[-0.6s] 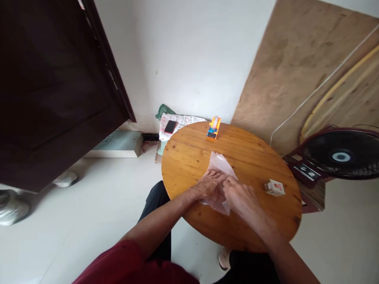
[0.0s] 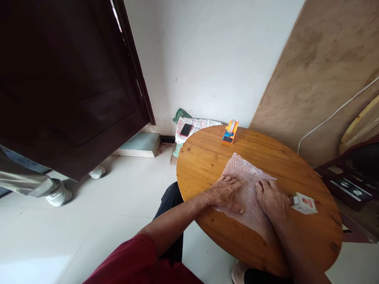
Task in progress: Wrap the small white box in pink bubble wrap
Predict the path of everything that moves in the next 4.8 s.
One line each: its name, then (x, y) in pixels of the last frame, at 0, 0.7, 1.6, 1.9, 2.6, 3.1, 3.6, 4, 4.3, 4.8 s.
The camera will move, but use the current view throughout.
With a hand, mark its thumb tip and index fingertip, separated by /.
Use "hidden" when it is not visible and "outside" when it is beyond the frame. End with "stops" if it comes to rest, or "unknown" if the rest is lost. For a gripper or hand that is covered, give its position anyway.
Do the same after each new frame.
small white box: (304, 204) (304, 204) (304, 204) (304, 204) (304, 204) (305, 202) (306, 199) (220, 184) (256, 192) (245, 190)
pink bubble wrap sheet: (246, 192) (246, 197) (245, 194) (246, 192) (242, 194) (243, 190) (239, 188) (240, 186) (240, 185) (238, 190)
left hand: (244, 214)/(247, 181) (251, 193)/(251, 181) (247, 183)/(239, 167) (264, 209)/(260, 185) (246, 207)/(244, 184) (244, 207)/(243, 180) (244, 206)/(243, 180) unknown
right hand: (259, 184)/(262, 184) (257, 183)/(259, 176) (259, 182)/(263, 175) (259, 184)/(263, 174) (260, 184)/(262, 175) (279, 193)/(279, 180) (301, 201)/(301, 190) (223, 191)/(222, 177) (253, 194)/(254, 186) (245, 200)/(248, 180)

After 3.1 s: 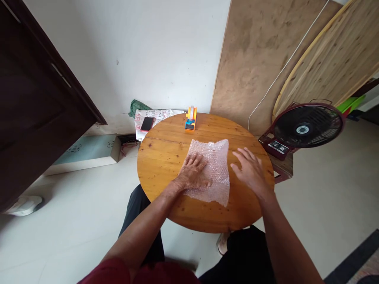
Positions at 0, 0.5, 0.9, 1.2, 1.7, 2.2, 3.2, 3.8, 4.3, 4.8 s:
small white box: (250, 166) (250, 164) (180, 174) (216, 170) (207, 171) (206, 171) (207, 173) (207, 173) (207, 173) (202, 174)
pink bubble wrap sheet: (207, 171) (204, 170) (204, 169) (204, 167) (203, 173) (202, 173) (203, 163) (203, 162) (205, 164) (202, 164)
right hand: (234, 164)/(233, 154) (247, 167)/(247, 157) (183, 180)/(182, 166) (214, 172)/(215, 165) (209, 180)/(210, 160) (210, 178)/(208, 165) (218, 172)/(212, 173) (216, 167)/(216, 171) (218, 173)/(215, 167) (210, 177)/(206, 170)

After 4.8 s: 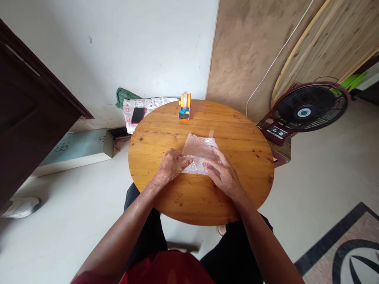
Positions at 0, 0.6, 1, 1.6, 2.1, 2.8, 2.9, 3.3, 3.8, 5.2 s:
small white box: (200, 166) (198, 165) (201, 166) (211, 167) (211, 167) (211, 167) (211, 167) hidden hidden hidden
pink bubble wrap sheet: (200, 155) (199, 154) (203, 155) (210, 159) (210, 159) (212, 156) (210, 156) (208, 154) stops
left hand: (191, 160)/(183, 161) (186, 164)/(182, 164) (197, 158)/(193, 162) (202, 170)/(209, 170) (204, 170)/(208, 167) (205, 171)/(208, 168) (206, 171)/(209, 169) (207, 172)/(212, 169) (207, 166)/(207, 169) (208, 170)/(207, 166)
right hand: (209, 168)/(204, 162) (207, 167)/(205, 165) (207, 167)/(203, 166) (221, 166)/(216, 160) (224, 167)/(219, 163) (218, 161)/(226, 150) (216, 159)/(227, 149) (213, 162)/(218, 150) (208, 174)/(210, 155) (224, 148)/(224, 153)

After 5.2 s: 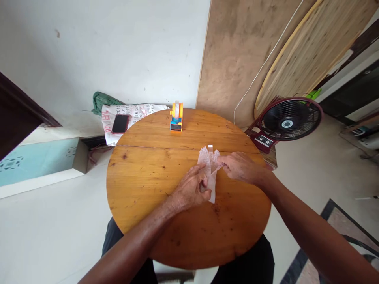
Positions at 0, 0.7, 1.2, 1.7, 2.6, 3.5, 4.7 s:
pink bubble wrap sheet: (208, 171) (209, 175) (208, 172) (208, 172) (210, 176) (206, 192) (204, 197)
left hand: (207, 192)/(206, 188) (206, 191)/(206, 188) (207, 192)/(207, 190) (209, 192)/(214, 183) (208, 190)/(210, 180) (200, 193)/(203, 185) (195, 195)/(211, 183)
right hand: (223, 166)/(223, 172) (210, 162)/(202, 156) (211, 161)/(217, 150) (205, 159)/(210, 161) (212, 170)/(215, 170) (213, 203)/(211, 205) (209, 209)/(199, 201)

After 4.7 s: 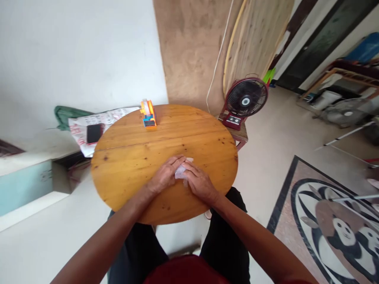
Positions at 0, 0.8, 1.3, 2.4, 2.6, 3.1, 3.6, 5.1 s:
small white box: (182, 170) (173, 161) (171, 159) (174, 159) (172, 158) (173, 158) (171, 160) (173, 156)
pink bubble wrap sheet: (183, 170) (172, 159) stops
left hand: (176, 173)/(187, 159) (173, 155)/(175, 154) (173, 155)/(175, 150) (174, 154)/(169, 146) (174, 154)/(170, 146) (173, 154)/(171, 146) (171, 152)/(170, 146) (168, 150)/(166, 146)
right hand: (188, 177)/(179, 174) (177, 161)/(174, 149) (175, 157)/(174, 148) (177, 155)/(176, 144) (177, 154)/(174, 146) (178, 152)/(172, 152) (175, 163)/(171, 157) (183, 156)/(176, 149)

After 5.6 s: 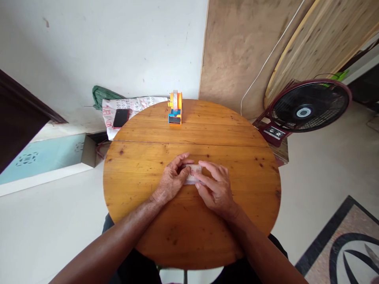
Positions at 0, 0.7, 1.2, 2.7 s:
left hand: (194, 167)/(189, 155) (196, 169)/(193, 157) (191, 164)/(186, 154) (197, 171)/(195, 162)
right hand: (200, 183)/(193, 174) (201, 184)/(198, 162) (208, 179)/(208, 156) (207, 183)/(203, 171)

